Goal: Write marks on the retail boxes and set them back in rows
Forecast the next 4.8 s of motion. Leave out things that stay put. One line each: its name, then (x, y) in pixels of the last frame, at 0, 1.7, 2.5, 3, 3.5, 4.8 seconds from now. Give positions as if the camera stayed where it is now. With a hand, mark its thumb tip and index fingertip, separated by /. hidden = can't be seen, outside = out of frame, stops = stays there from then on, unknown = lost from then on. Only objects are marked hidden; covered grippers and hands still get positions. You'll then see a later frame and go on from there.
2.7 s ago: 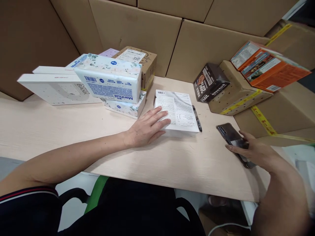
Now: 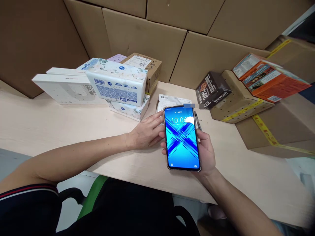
smartphone in clear case: (182, 138) (239, 155) stops
white Super Meal box: (172, 102) (175, 117) (162, 85) stops
dark brown 20% box: (213, 90) (213, 90) (213, 90) (208, 90) hidden (178, 126)
left hand: (167, 138)/(172, 129) (162, 131)/(167, 120) (161, 133)/(168, 129) (161, 134)/(168, 130) (158, 129)/(166, 120) (157, 122)/(162, 108)

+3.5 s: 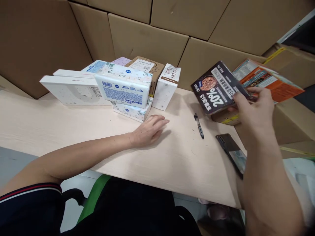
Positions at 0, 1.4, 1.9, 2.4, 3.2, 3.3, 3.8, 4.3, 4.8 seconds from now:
dark brown 20% box: hidden (181, 128) (186, 130) (191, 128) (187, 124) (187, 125) (181, 132) (178, 134) (180, 135)
black pen: (199, 126) (199, 126) (199, 126) (199, 126) (199, 126) (199, 126) (199, 126) (240, 118) (213, 122)
left hand: (162, 131)/(169, 122) (162, 123)/(166, 110) (159, 132)/(167, 113) (165, 135)/(168, 112) (165, 128)/(163, 108) (165, 128)/(162, 108) (166, 126)/(160, 115) (163, 127)/(161, 116) (163, 134)/(166, 121)

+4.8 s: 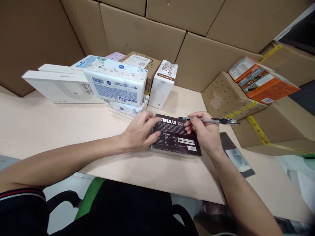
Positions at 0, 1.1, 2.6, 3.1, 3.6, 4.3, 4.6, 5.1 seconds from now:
smartphone in clear case: (237, 155) (237, 155) (230, 152) (241, 131) (184, 127) (182, 132) stops
black pen: (210, 121) (203, 123) (196, 128) stops
left hand: (159, 133)/(162, 120) (164, 151)/(170, 136) (164, 147)/(170, 139) (163, 142)/(170, 139) (161, 142)/(163, 139) (161, 142)/(160, 140) stops
right hand: (189, 116)/(189, 117) (183, 120)/(181, 120) (222, 153)/(235, 144) (258, 129)/(232, 123) (197, 118)/(173, 120) (192, 122)/(168, 125) stops

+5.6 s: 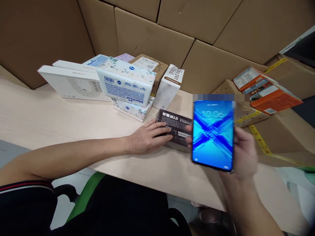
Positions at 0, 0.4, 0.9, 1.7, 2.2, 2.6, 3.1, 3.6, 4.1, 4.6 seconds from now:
smartphone in clear case: (213, 134) (229, 150) (226, 155) (229, 156) (232, 157) stops
dark brown 20% box: (176, 130) (176, 130) (177, 131) (190, 98) (185, 92) stops
small orange printed box: (271, 96) (271, 96) (271, 96) (271, 96) (271, 96) (228, 107) (180, 119) (171, 123) (170, 121) (176, 123)
left hand: (163, 142)/(170, 137) (164, 145)/(172, 135) (159, 140)/(171, 137) (159, 143)/(168, 140) (158, 142)/(165, 139) (158, 142)/(164, 139) (163, 139)/(165, 112) (163, 135)/(163, 112) (163, 136)/(161, 110) (160, 140)/(172, 125)
right hand: (228, 124)/(200, 120) (225, 151)/(234, 145) (218, 150)/(222, 142) (192, 97)/(204, 89) (250, 84)/(279, 75) unknown

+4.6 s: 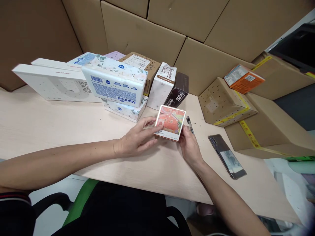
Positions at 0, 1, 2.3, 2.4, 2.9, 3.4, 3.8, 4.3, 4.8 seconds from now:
black pen: (190, 125) (190, 125) (190, 125) (190, 125) (190, 126) (215, 119) (214, 116) (198, 115) (195, 114)
left hand: (155, 141)/(166, 126) (157, 142)/(162, 118) (155, 140)/(169, 131) (156, 138)/(171, 131) (157, 137)/(173, 128) (158, 142)/(172, 131) (159, 146)/(174, 134) (159, 144)/(173, 134) (159, 143)/(174, 133)
right hand: (181, 126)/(172, 122) (178, 128)/(170, 126) (188, 122)/(183, 123) (186, 124)/(182, 122) (187, 131)/(193, 135) (201, 117)/(204, 123) (192, 112)/(189, 112) (177, 114)/(177, 120) (175, 115)/(175, 120)

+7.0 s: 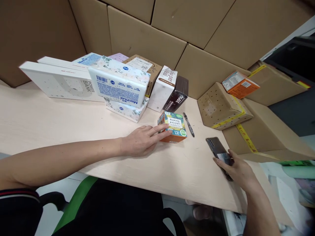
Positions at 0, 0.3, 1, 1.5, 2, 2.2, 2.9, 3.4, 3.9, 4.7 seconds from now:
smartphone in clear case: (220, 155) (220, 157) (183, 140) (179, 141) (178, 143) (178, 143) (215, 143) (213, 151) (219, 155) (219, 155)
small orange printed box: (172, 127) (172, 127) (172, 127) (172, 127) (172, 127) (172, 127) (172, 127) (172, 127) (160, 119) (156, 110)
left hand: (156, 143)/(171, 131) (156, 142)/(171, 131) (156, 143)/(168, 136) (158, 144)/(170, 136) (158, 144)/(171, 135) (159, 145)/(171, 136) (156, 142)/(171, 132) (157, 140)/(169, 132) (155, 132)/(162, 127) (156, 131)/(162, 127)
right hand: (214, 157)/(228, 150) (216, 153)/(228, 146) (197, 125)/(172, 128) (193, 132)/(169, 132) (192, 133)/(170, 133) (193, 132)/(169, 133) (212, 143)/(219, 137) (205, 150)/(213, 141) (162, 132)/(161, 111) (154, 122)/(159, 106)

